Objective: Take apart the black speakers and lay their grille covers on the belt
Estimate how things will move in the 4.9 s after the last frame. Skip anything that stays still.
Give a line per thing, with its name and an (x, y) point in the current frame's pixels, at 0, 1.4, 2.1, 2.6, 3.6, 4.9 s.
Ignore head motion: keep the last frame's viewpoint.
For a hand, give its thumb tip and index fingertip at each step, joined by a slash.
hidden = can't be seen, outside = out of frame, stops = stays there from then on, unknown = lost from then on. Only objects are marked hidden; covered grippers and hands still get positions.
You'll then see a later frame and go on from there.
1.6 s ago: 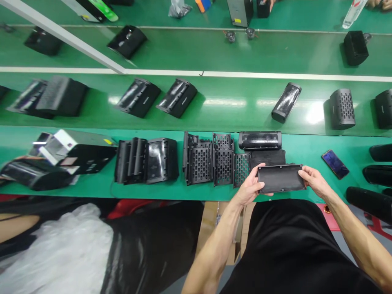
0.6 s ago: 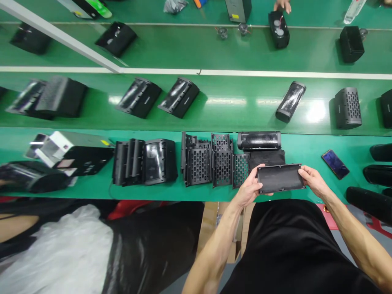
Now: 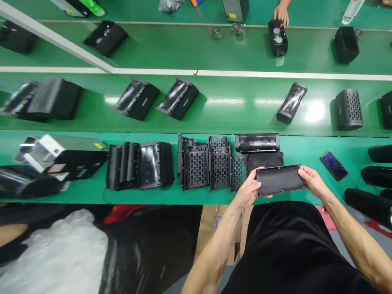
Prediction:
black speaker body: (292, 103) hidden (244, 163) (257, 171) (266, 179) (320, 176)
black grille cover with cloth lining: (280, 180) (244, 143) (258, 159) (266, 162) (285, 171) (307, 176)
left hand: (261, 182)/(264, 169) (226, 136)/(251, 132) (245, 148)/(274, 140) (255, 150)/(271, 142) (264, 168)/(255, 129) (275, 170)/(278, 153)

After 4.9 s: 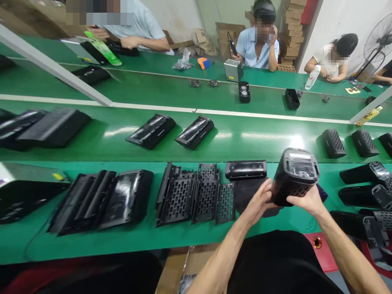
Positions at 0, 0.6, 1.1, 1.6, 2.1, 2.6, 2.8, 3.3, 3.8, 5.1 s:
black speaker body: (295, 176) (282, 199) (283, 204) (280, 216) (280, 222) (280, 226) (280, 225) (281, 222) (280, 217) (306, 141)
black grille cover with cloth lining: (293, 193) hidden hidden hidden hidden hidden hidden hidden (280, 212) (308, 139)
left hand: (265, 190)/(267, 176) (264, 207)/(257, 179) (263, 209)/(258, 184) (262, 224)/(257, 200) (261, 233)/(256, 205) (261, 238)/(256, 210) (260, 233)/(255, 210) (260, 226)/(256, 206) (262, 204)/(260, 197) (223, 218)/(222, 228)
right hand: (286, 198)/(295, 166) (301, 215)/(304, 183) (301, 218)/(303, 193) (299, 231)/(299, 205) (300, 236)/(298, 209) (301, 240)/(299, 214) (298, 233)/(297, 213) (297, 229)/(299, 212) (296, 209)/(293, 207) (295, 163)/(299, 164)

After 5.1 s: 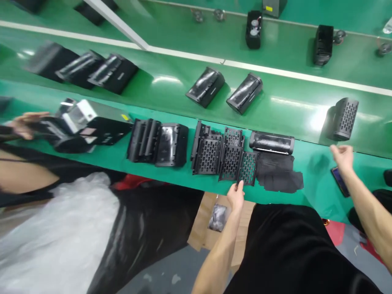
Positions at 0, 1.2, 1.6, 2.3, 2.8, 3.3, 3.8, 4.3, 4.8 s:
black speaker body: (244, 93) (244, 93) (244, 93) (244, 93) (244, 93) (244, 93) (244, 93) (244, 93) (261, 96)
black perforated grille cover: (247, 168) (284, 181) (290, 188) (293, 194) (273, 193) (274, 190) (276, 185) (256, 185) (219, 163)
black mesh cloth sheet: (279, 174) (286, 190) (289, 187) (288, 192) (272, 192) (275, 187) (276, 184) (259, 186) (226, 167)
left hand: (242, 179)/(240, 186) (269, 177)/(270, 173) (272, 180)/(271, 174) (277, 186)/(274, 177) (257, 186)/(262, 174) (257, 183)/(261, 172) (258, 180)/(260, 170) (256, 164)/(274, 181) (209, 155)/(235, 153)
right hand: (326, 147)/(330, 148) (300, 182)/(303, 177) (309, 182)/(312, 176) (308, 189)/(310, 191) (293, 191)/(296, 196) (297, 185)/(297, 187) (298, 180)/(298, 184) (270, 159)/(276, 160) (261, 97)/(262, 100)

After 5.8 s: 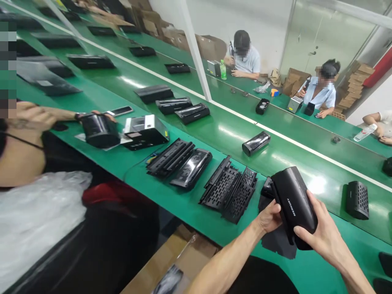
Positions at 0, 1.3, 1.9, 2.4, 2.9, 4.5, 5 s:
black speaker body: (295, 204) (298, 228) (307, 227) (300, 258) (298, 255) (343, 182) (343, 182)
black perforated grille cover: (279, 208) (290, 246) hidden hidden hidden (346, 181) (346, 181)
left hand: (281, 207)/(292, 199) (276, 232)/(283, 198) (282, 230)/(285, 208) (274, 257)/(274, 227) (274, 252)/(272, 226) unknown
right hand: (296, 224)/(306, 190) (313, 254)/(316, 228) (300, 257)/(310, 219) (311, 293)/(319, 250) (310, 285)/(310, 258) unknown

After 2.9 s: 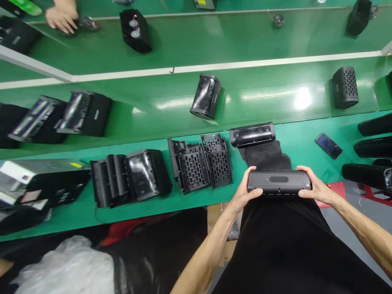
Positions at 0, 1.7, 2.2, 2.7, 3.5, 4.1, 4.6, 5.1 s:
black speaker body: (279, 182) (306, 82) stops
black perforated grille cover: (218, 162) (218, 162) (218, 162) (217, 164) (250, 172) (264, 172) stops
black mesh cloth sheet: (265, 157) (265, 157) (265, 157) (269, 162) (260, 174) (268, 171) stops

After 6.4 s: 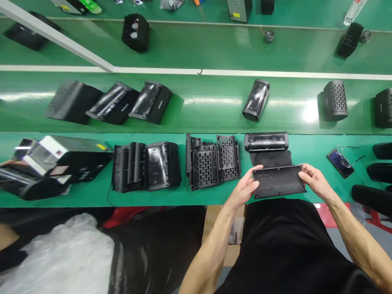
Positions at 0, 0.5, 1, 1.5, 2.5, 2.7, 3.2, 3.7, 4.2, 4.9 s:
black speaker body: (256, 100) (256, 100) (256, 100) (256, 100) (249, 93) (249, 93) (281, 126) (221, 223) (223, 219) hidden
black perforated grille cover: (279, 181) (278, 180) (278, 178) (277, 174) (230, 169) (228, 166) (250, 159) (266, 170) hidden hidden
black mesh cloth sheet: (279, 182) (278, 181) (278, 178) (277, 175) (230, 169) (228, 166) (250, 160) hidden hidden hidden
left hand: (259, 182)/(262, 166) (261, 187)/(263, 165) (260, 182)/(262, 164) (261, 179)/(263, 161) (210, 164)/(246, 158) (206, 167)/(241, 154) (230, 165)/(257, 141) (263, 175)/(276, 156) (264, 171)/(276, 152) (254, 176)/(248, 114)

